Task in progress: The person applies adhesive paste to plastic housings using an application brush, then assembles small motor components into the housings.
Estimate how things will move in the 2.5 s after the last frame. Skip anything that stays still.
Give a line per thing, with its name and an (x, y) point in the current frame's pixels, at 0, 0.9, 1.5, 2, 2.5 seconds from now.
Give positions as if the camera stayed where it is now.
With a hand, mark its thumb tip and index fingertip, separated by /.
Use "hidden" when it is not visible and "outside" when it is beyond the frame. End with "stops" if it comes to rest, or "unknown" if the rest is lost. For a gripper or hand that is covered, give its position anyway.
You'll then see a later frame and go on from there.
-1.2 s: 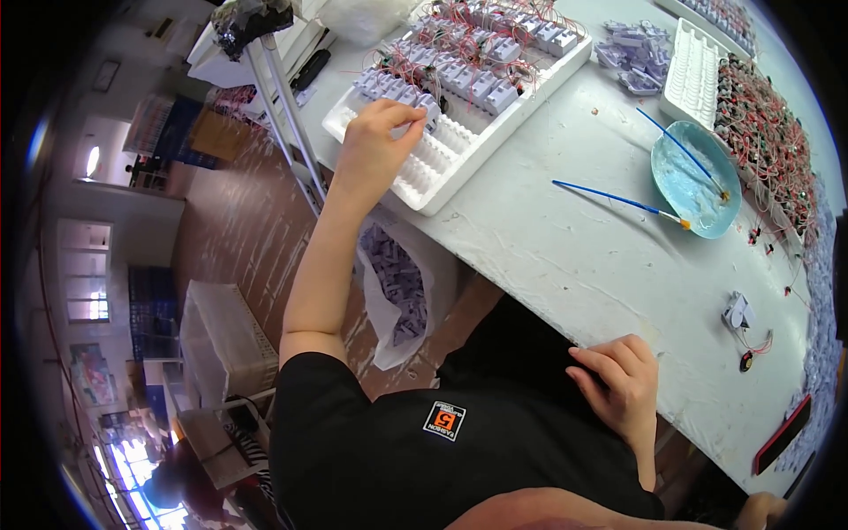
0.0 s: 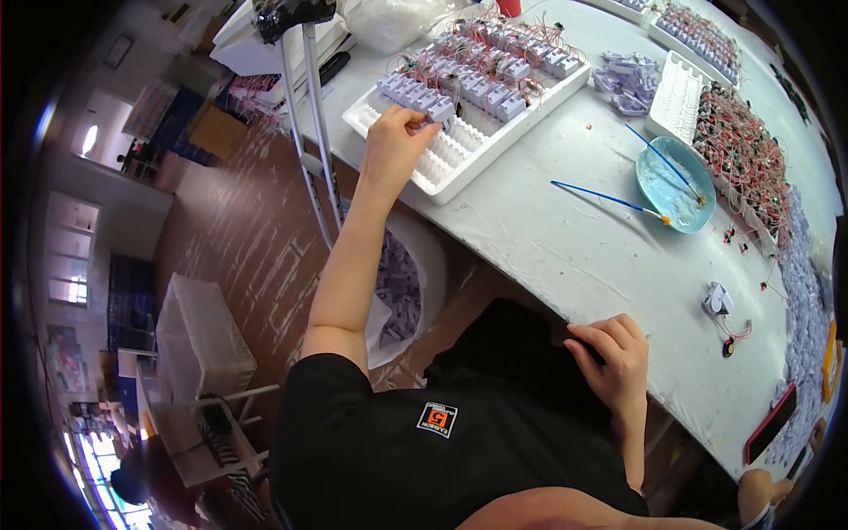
blue-handled application brush: (611, 199) (611, 199) (613, 216) (616, 207) (641, 169)
left hand: (439, 128)/(423, 119) (435, 117)/(422, 95) (567, 196)/(574, 193) (567, 191)/(575, 186) (598, 153)/(609, 138)
right hand: (571, 343)/(576, 330) (567, 340)/(576, 328) (564, 400)/(584, 383) (588, 416)/(612, 402) (603, 409)/(630, 399)

